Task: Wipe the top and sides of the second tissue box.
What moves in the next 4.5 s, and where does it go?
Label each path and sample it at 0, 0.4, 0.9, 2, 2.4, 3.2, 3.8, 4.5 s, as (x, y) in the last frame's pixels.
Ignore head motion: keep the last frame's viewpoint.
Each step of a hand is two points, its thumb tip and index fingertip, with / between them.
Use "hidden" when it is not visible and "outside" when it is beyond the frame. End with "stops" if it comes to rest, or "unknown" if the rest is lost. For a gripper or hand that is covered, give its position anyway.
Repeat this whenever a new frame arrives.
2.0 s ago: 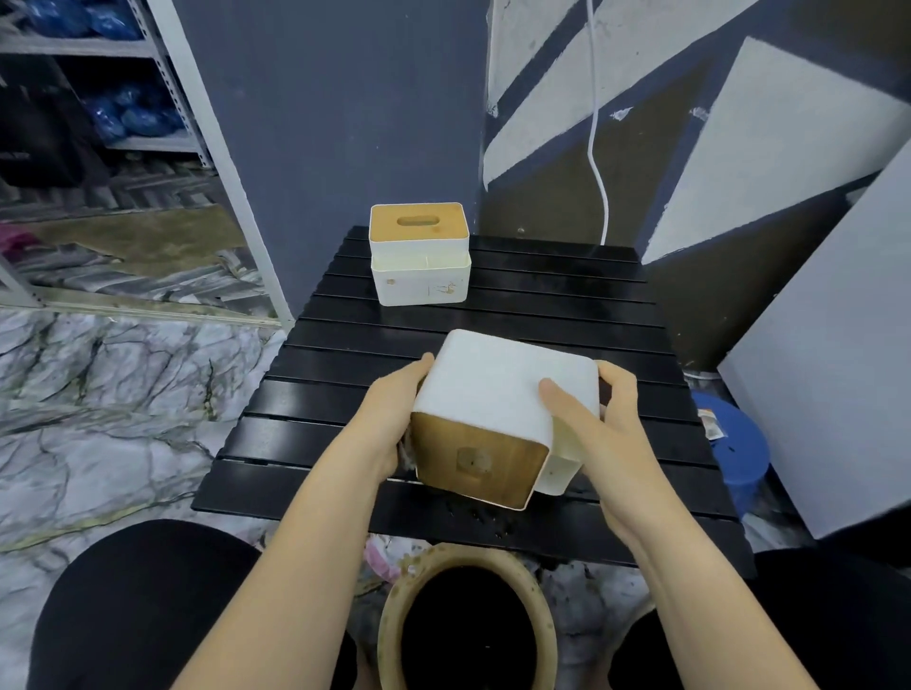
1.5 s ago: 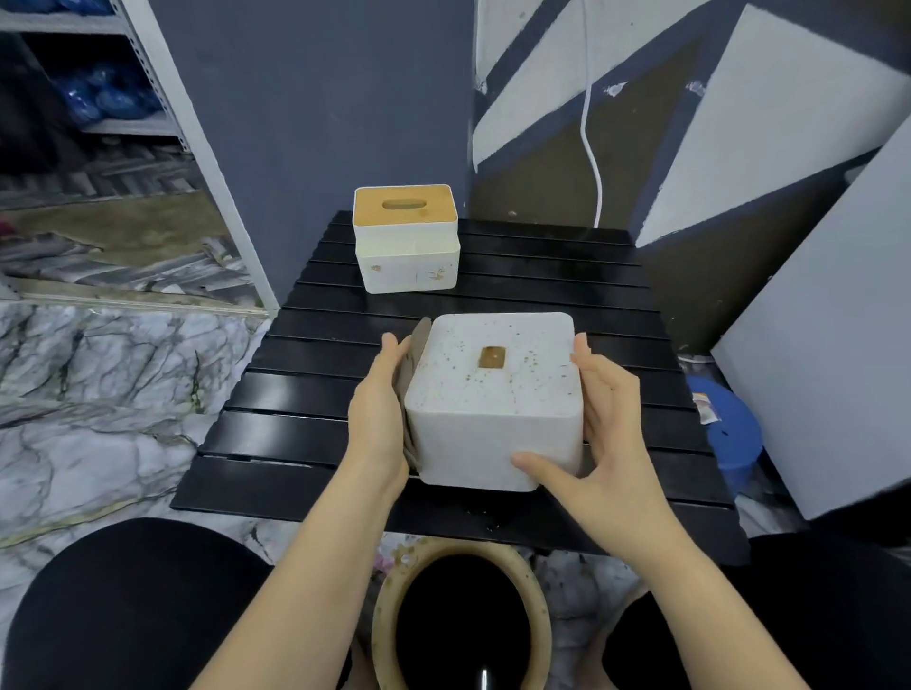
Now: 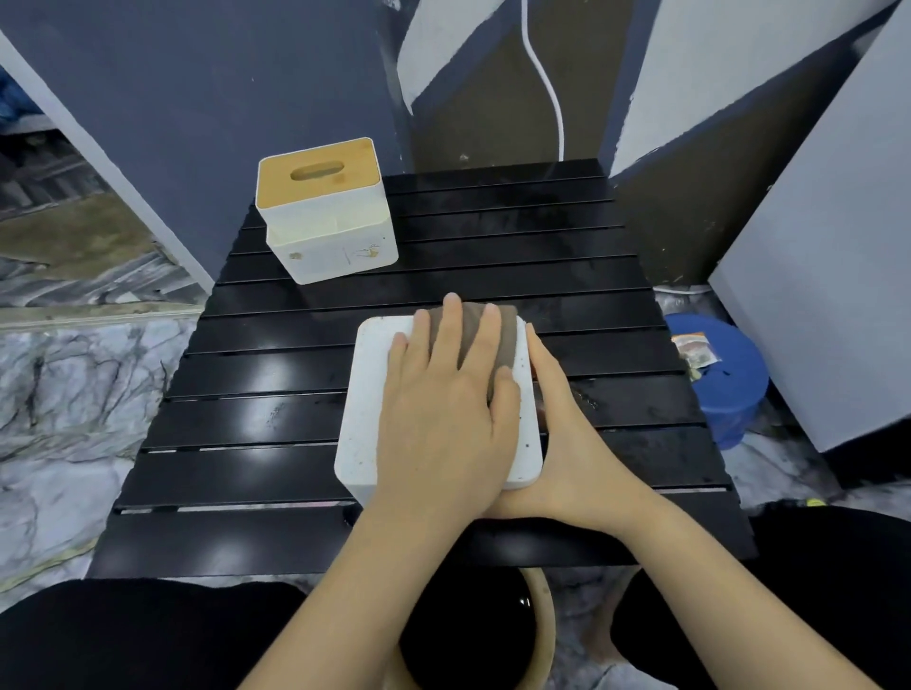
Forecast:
white tissue box with wooden lid: (438, 415) (438, 411) (440, 412) (444, 418) (444, 415) (422, 374) (446, 383) (424, 392)
gray-brown cleaning cloth: (467, 341) (521, 408) (415, 486) (377, 328) (405, 418) (423, 297) (366, 422) (358, 347)
left hand: (500, 368)/(490, 305) (490, 431)/(552, 392) (433, 503)/(436, 479) (373, 311)/(367, 288) (434, 435)/(417, 393) (436, 302)/(420, 269) (336, 382)/(342, 352) (341, 298)/(377, 305)
right hand: (465, 504)/(520, 321) (483, 512)/(534, 328) (477, 500)/(499, 350) (470, 505)/(497, 349) (469, 506)/(497, 349) (534, 383)/(534, 341) (397, 358)/(436, 308) (390, 375)/(413, 301)

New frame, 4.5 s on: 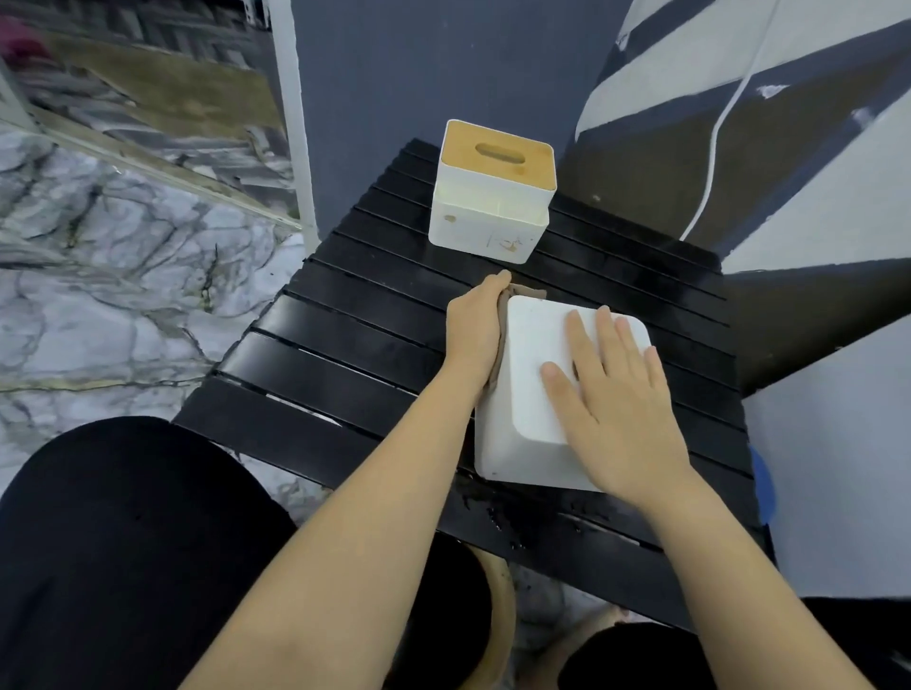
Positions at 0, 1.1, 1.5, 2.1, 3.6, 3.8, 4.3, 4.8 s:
white tissue box with wooden lid: (565, 396) (581, 418) (596, 437) (605, 434) (599, 438) (619, 467) (609, 473) (638, 480)
gray-brown cleaning cloth: (503, 327) (500, 366) (515, 462) (528, 421) (572, 392) (566, 385) (549, 368) (532, 350)
left hand: (508, 278)/(543, 300) (507, 296)/(542, 310) (473, 381)/(519, 398) (546, 320)/(554, 316) (601, 315)/(565, 352) (581, 370)/(537, 399) (612, 383)/(595, 331) (652, 352)/(589, 329)
right hand: (560, 369)/(577, 311) (566, 382)/(593, 333) (593, 404)/(619, 336) (627, 417)/(635, 355) (633, 403)/(657, 355) (634, 389)/(661, 342) (635, 385)/(633, 357) (614, 545)/(734, 406)

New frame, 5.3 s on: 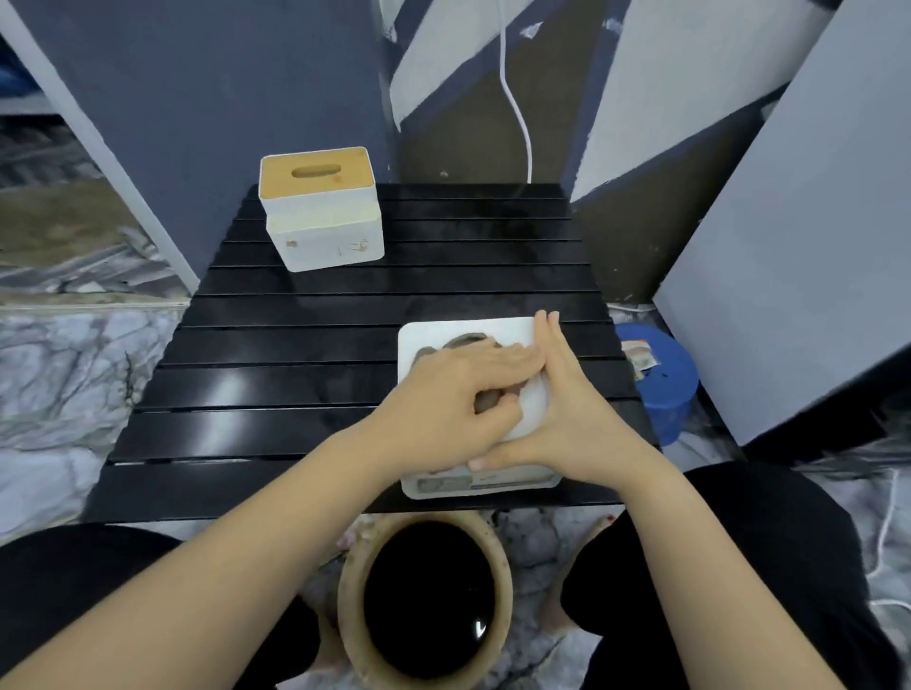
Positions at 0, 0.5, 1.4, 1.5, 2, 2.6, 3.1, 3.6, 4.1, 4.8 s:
white tissue box with wooden lid: (478, 407) (490, 411) (468, 408) (462, 410) (464, 402) (444, 408) (490, 406) (482, 407) (491, 405) (495, 405)
gray-brown cleaning cloth: (467, 363) (500, 372) (387, 323) (386, 334) (394, 347) (364, 464) (444, 419) (429, 356) (397, 451) (466, 343)
left hand: (508, 395)/(548, 354) (535, 324)/(471, 245) (399, 304)/(416, 296) (411, 326)/(403, 294) (382, 325)/(421, 315) (327, 452)/(353, 494) (424, 397)/(428, 356) (409, 355)/(413, 330) (359, 418)/(364, 493) (472, 375)/(459, 345)
right hand: (474, 472)/(543, 308) (490, 495)/(545, 349) (499, 414)/(570, 308) (467, 370)/(531, 281) (418, 369)/(457, 308) (416, 371)/(397, 330) (448, 359)/(437, 309) (454, 362)/(441, 311) (451, 344)/(445, 299) (512, 362)/(518, 307)

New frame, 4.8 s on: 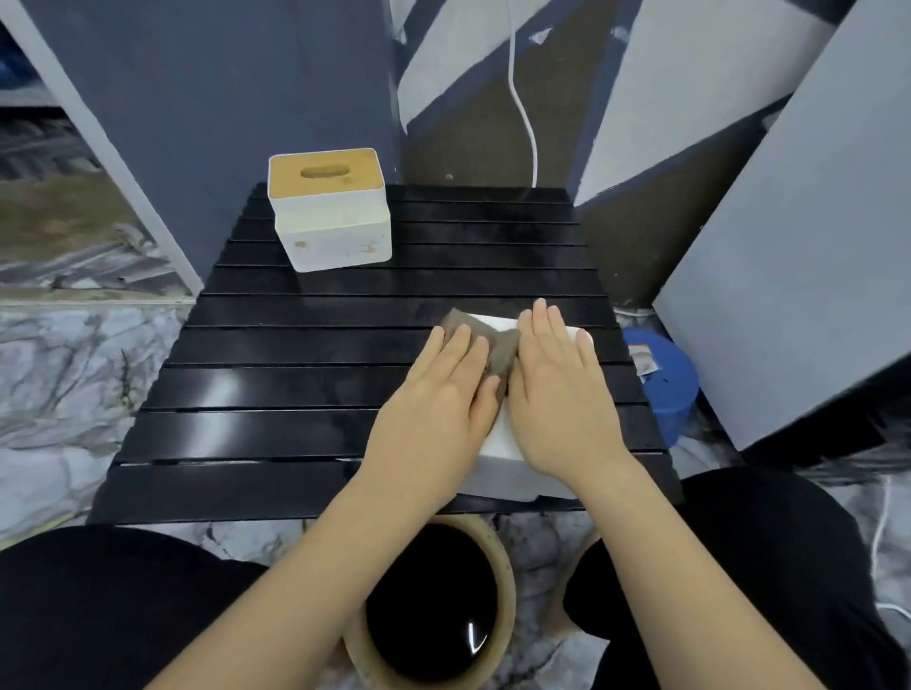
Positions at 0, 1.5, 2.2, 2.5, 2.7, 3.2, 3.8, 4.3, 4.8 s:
white tissue box with wooden lid: (510, 410) (487, 336) (483, 378) (480, 379) (485, 383) (489, 382) (483, 373) (493, 376) (496, 373)
gray-brown cleaning cloth: (481, 347) (390, 354) (377, 366) (377, 407) (382, 420) (440, 312) (495, 308) (507, 363) (458, 306)
left hand: (488, 380)/(473, 349) (402, 312)/(409, 313) (386, 336)/(396, 336) (386, 374)/(394, 365) (386, 392)/(391, 380) (425, 254)/(408, 255) (540, 333)/(547, 316) (494, 319)/(517, 337) (489, 318)/(476, 261)
right hand: (528, 367)/(531, 312) (525, 388)/(559, 305) (466, 432)/(445, 363) (465, 453)/(447, 405) (475, 450)/(454, 435) (514, 426)/(559, 298) (511, 414)/(542, 315) stops

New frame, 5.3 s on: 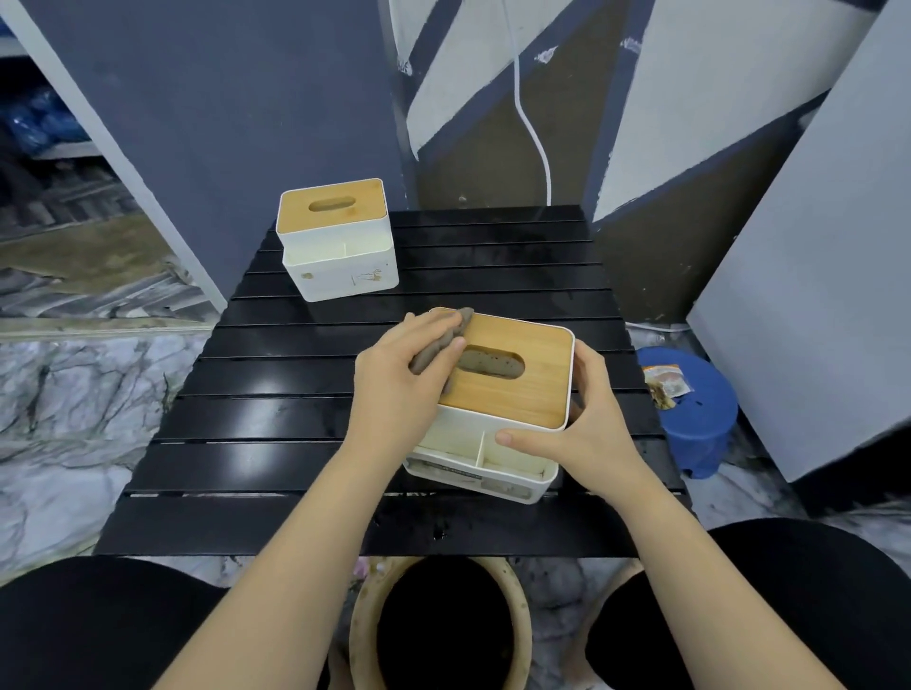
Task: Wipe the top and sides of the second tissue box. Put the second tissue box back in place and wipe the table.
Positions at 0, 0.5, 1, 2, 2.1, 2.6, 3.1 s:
white tissue box with wooden lid: (491, 404) (480, 408) (489, 410) (485, 225) (484, 226) (486, 234) (486, 234)
gray-brown cleaning cloth: (441, 344) (351, 427) (406, 439) (433, 240) (435, 254) (411, 360) (523, 372)
left hand: (458, 344)/(462, 313) (342, 387)/(352, 370) (460, 489)/(420, 413) (469, 239)/(446, 231) (430, 208)/(445, 232) (396, 336)/(378, 320) (560, 413)/(562, 399)
right hand: (499, 443)/(548, 339) (507, 463)/(577, 341) (496, 492)/(540, 409) (496, 275)/(511, 230) (489, 276)/(511, 236) (552, 437)/(593, 376) (586, 461)/(609, 405)

